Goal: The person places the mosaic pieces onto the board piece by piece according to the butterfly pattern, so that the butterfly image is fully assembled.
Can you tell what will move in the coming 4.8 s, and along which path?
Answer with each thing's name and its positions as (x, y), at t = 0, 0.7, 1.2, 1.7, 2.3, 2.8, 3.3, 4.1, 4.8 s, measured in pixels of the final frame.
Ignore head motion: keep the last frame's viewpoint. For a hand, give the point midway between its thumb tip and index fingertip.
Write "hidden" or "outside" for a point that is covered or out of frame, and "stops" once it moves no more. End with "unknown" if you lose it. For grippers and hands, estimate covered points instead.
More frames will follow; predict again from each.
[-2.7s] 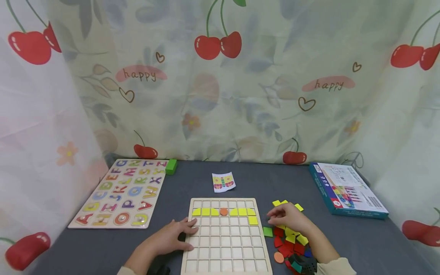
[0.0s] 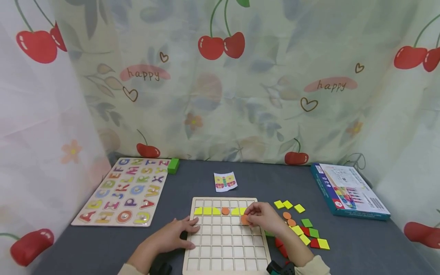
yellow square mosaic piece: (278, 204) (278, 204) (278, 204) (278, 203) (273, 207) (262, 208) (238, 217) (235, 220) (235, 220)
right hand: (244, 213) (245, 214) (269, 200) (277, 202) (273, 204) (261, 203) (238, 210) (236, 215) (263, 224)

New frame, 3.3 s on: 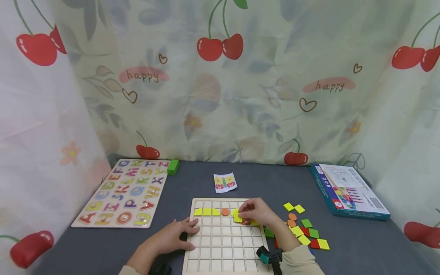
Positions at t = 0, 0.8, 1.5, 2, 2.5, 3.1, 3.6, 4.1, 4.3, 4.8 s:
green square mosaic piece: (269, 233) (269, 233) (269, 233) (269, 233) (269, 229) (244, 218) (226, 219) stops
right hand: (238, 211) (236, 215) (263, 225) (267, 229) (267, 222) (244, 212) (227, 213) (226, 216) (229, 213) (257, 216)

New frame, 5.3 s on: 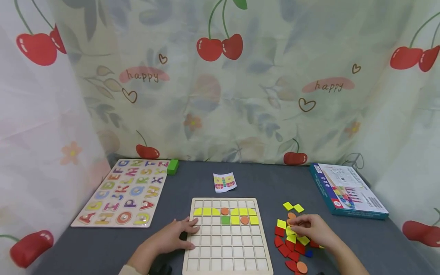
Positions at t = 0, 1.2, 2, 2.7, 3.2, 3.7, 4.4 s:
yellow square mosaic piece: hidden (324, 245) (310, 227) (242, 216) (218, 214) (216, 219) (216, 220)
right hand: (287, 222) (319, 238) (305, 219) (242, 208) (219, 208) (218, 212) (217, 215)

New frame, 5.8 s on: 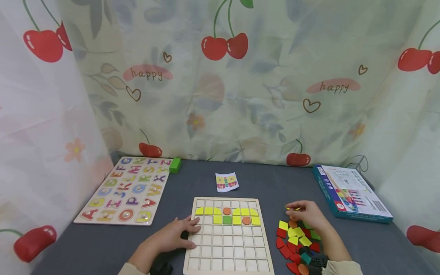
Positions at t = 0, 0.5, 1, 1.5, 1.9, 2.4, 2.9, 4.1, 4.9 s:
orange round mosaic piece: hidden (294, 217) (294, 217) (288, 213) (269, 207) (238, 211) (213, 214) (208, 219) (208, 219)
right hand: (284, 207) (290, 212) (290, 215) (284, 208) (267, 202) (237, 206) (214, 209) (243, 202) (297, 203)

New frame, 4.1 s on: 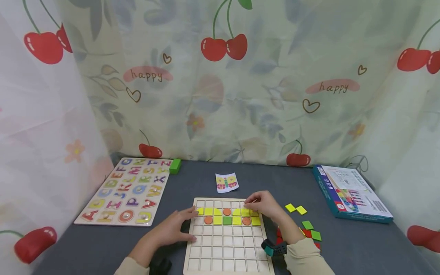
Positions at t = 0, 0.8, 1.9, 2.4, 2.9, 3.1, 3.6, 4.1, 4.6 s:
yellow square mosaic piece: (301, 210) (301, 210) (292, 206) (267, 205) (236, 210) (221, 213) (199, 219) stops
right hand: (244, 202) (297, 204) (289, 201) (266, 200) (237, 204) (223, 207) (201, 214) (200, 215) (216, 212)

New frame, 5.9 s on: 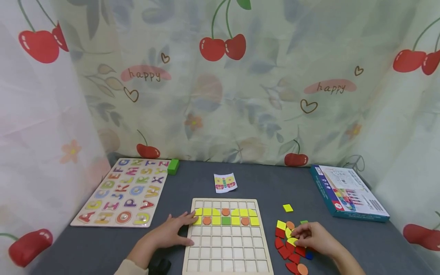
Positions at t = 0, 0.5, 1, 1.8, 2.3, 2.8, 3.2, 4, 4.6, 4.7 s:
yellow quarter-circle mosaic piece: (292, 241) (292, 241) (292, 240) (257, 226) (220, 224) (197, 228) stops
right hand: (290, 236) (289, 237) (289, 235) (253, 221) (219, 218) (198, 222) (198, 224) (206, 227) (247, 213) (253, 208)

